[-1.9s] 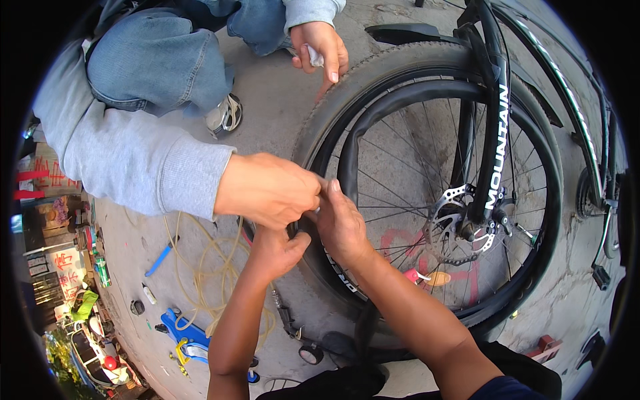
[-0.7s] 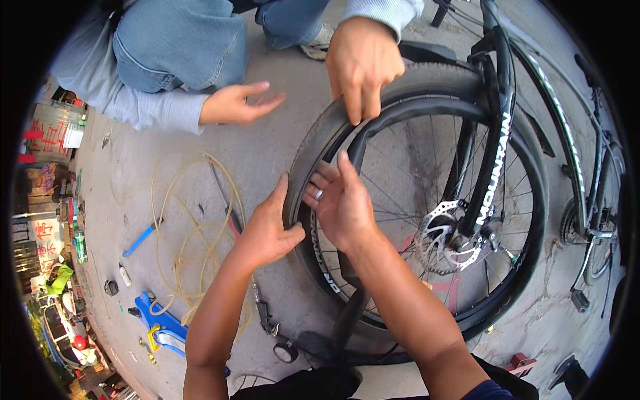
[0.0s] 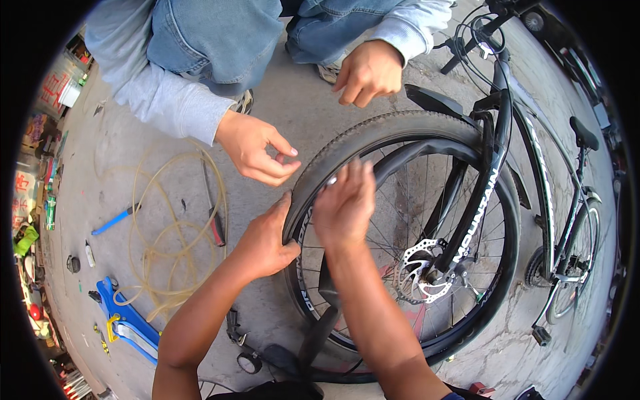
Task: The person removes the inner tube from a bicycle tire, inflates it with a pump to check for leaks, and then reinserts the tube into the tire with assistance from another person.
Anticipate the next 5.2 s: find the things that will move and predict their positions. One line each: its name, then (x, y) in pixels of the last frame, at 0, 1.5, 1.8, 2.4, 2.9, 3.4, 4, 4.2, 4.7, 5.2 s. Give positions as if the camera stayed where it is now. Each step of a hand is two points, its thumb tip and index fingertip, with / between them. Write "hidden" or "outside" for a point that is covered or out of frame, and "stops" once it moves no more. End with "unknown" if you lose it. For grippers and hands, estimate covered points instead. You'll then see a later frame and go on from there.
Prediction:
black rubber inner tube: (380, 170) (328, 264) (311, 245) (283, 221) (293, 211) (266, 204) (291, 227) (292, 222) (330, 212) (330, 187)
pink pump head with black hose: (375, 304) (375, 304) (349, 292) (299, 270) (311, 250) (273, 252) (279, 298) (279, 294) (323, 270) (323, 261)
left hand: (291, 244)/(285, 191) (317, 277)/(303, 273) (318, 299)/(309, 294) (267, 262)/(274, 262) (274, 228)/(274, 236) (237, 236)/(245, 245) (242, 282)/(249, 288) (239, 278)/(247, 285) (277, 254)/(269, 250) (278, 240)/(262, 225)
right hand: (369, 164)/(346, 146) (341, 243)/(353, 237) (320, 222)/(321, 225) (339, 147)/(340, 156) (385, 114)/(380, 103) (323, 155)/(314, 148) (307, 198)/(302, 195) (312, 197)/(309, 195) (355, 135)/(354, 137) (364, 120)/(373, 122)

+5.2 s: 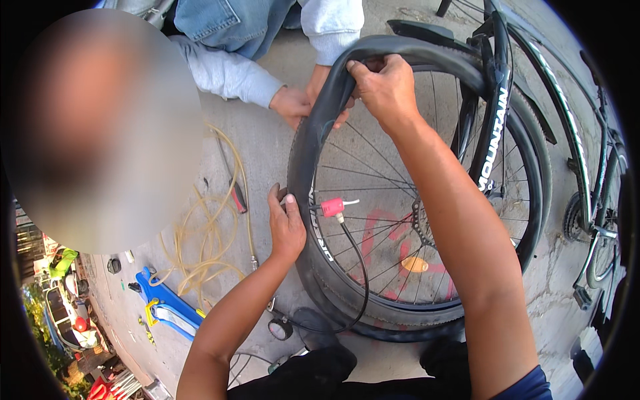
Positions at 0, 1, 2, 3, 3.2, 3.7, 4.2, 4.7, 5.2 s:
black rubber inner tube: (316, 125) (316, 123) (307, 143) (306, 140) (305, 140) (304, 139) (310, 139) (327, 144) (320, 148)
left hand: (292, 196)/(278, 185) (309, 201)/(282, 179) (311, 202)/(281, 182) (304, 203)/(281, 185) (304, 203)/(279, 186) (304, 203)/(280, 186) (305, 201)/(287, 187) (300, 199)/(291, 184) (300, 202)/(293, 186)
right hand: (350, 62)/(362, 64) (338, 98)/(344, 108) (311, 148)/(319, 152) (313, 158)/(322, 143) (324, 159)/(326, 137) (342, 136)/(327, 116) (349, 111)/(348, 110) (343, 123)/(326, 119) (333, 142)/(324, 139)

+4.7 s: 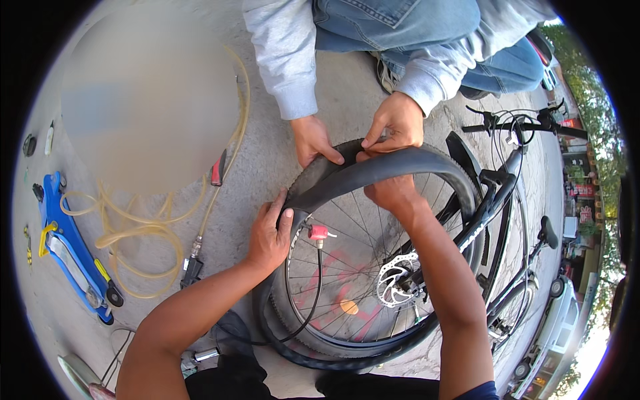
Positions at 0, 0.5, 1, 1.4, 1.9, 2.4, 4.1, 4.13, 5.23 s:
black rubber inner tube: (345, 180) (338, 179) (344, 185) (331, 179) (331, 169) (335, 165) (324, 146) (326, 146) (337, 151)
bicycle front wheel with knobby tire: (380, 255) (379, 254) (382, 257) (380, 255) (378, 253) (368, 245) (360, 249) stops
left hand: (291, 211)/(284, 189) (290, 213)/(285, 192) (293, 215)/(287, 192) (294, 214)/(287, 190) (297, 220)/(277, 190) (290, 216)/(266, 183) (269, 201)/(256, 183) (268, 200)/(257, 183) (280, 205)/(268, 180)
right hand: (365, 171)/(358, 159) (347, 180)/(342, 173) (398, 160)/(396, 154) (360, 177)/(355, 167) (347, 286)/(335, 268) (349, 362)/(346, 355) (336, 354)/(338, 350) (335, 353)/(337, 349) (342, 354)/(342, 349)

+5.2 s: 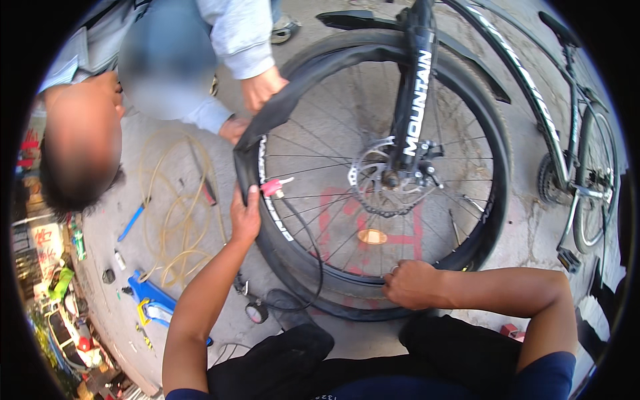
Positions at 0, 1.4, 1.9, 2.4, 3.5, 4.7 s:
black rubber inner tube: (268, 118) (276, 120) stops
right hand: (398, 295)/(399, 289) (400, 289)/(401, 283) (401, 288)/(402, 282) (401, 288)/(402, 282) (402, 287)/(400, 282) (404, 283)/(401, 279)

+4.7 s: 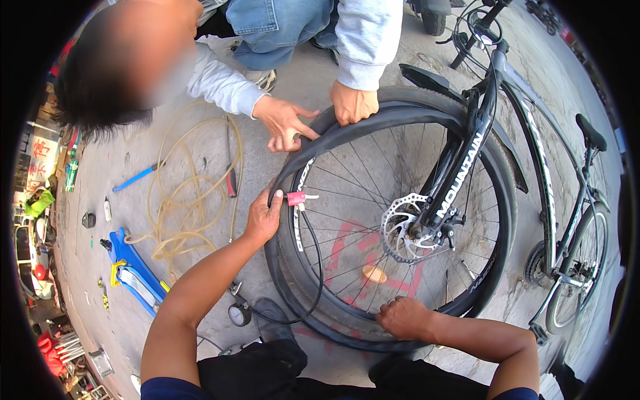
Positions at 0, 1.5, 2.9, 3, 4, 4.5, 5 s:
black rubber inner tube: (322, 144) (310, 208) (318, 270) (319, 267) (321, 262) (338, 244) (360, 246)
bicycle front wheel with knobby tire: (395, 218) (344, 213) (322, 166) (325, 165) (336, 165) (324, 192) (335, 167)
left hand: (280, 191)/(276, 179) (307, 175)/(312, 156) (300, 196)/(303, 174) (301, 198)/(304, 174) (299, 197)/(303, 184) (301, 192)/(313, 180) (302, 191)/(320, 185)
right hand: (391, 323)/(388, 319) (351, 176)/(331, 157) (351, 237)/(349, 205) (351, 238)/(348, 205) (351, 238)/(347, 203) (388, 225)/(363, 193) (407, 230)/(383, 189)

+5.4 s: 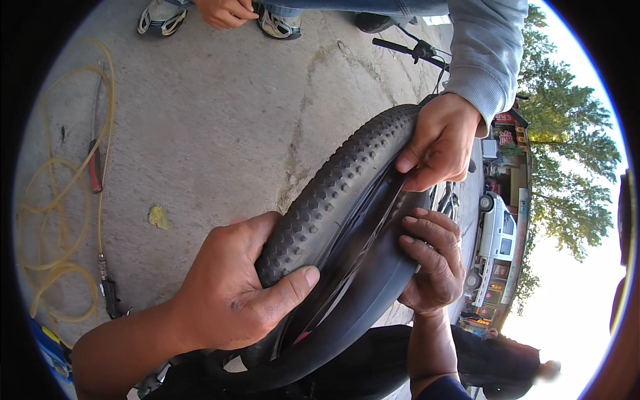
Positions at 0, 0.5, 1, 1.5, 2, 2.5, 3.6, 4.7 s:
black rubber inner tube: (370, 290) (385, 293) (396, 286) (362, 322) (336, 321) (303, 302) (196, 180) (191, 145)
pink pump head with black hose: (302, 337) (302, 337) (302, 337) hidden hidden hidden (207, 235) hidden
bicycle front wheel with knobby tire: (350, 230) (367, 234) (362, 233) (317, 223) (305, 219) (299, 210) (295, 215) (295, 215)
left hand: (310, 270)/(297, 259) (318, 281)/(303, 268) (311, 273)/(296, 252) (276, 225)/(268, 211) (265, 203)/(263, 191) (233, 180)/(233, 178) (193, 235)/(189, 233) (179, 212)/(171, 210)
right hand: (389, 260)/(403, 235) (397, 261)/(418, 247) (410, 247)/(434, 241) (383, 289)/(390, 275) (369, 324)/(370, 295) (340, 297)/(347, 296) (223, 253)/(221, 230) (219, 251)/(227, 240)

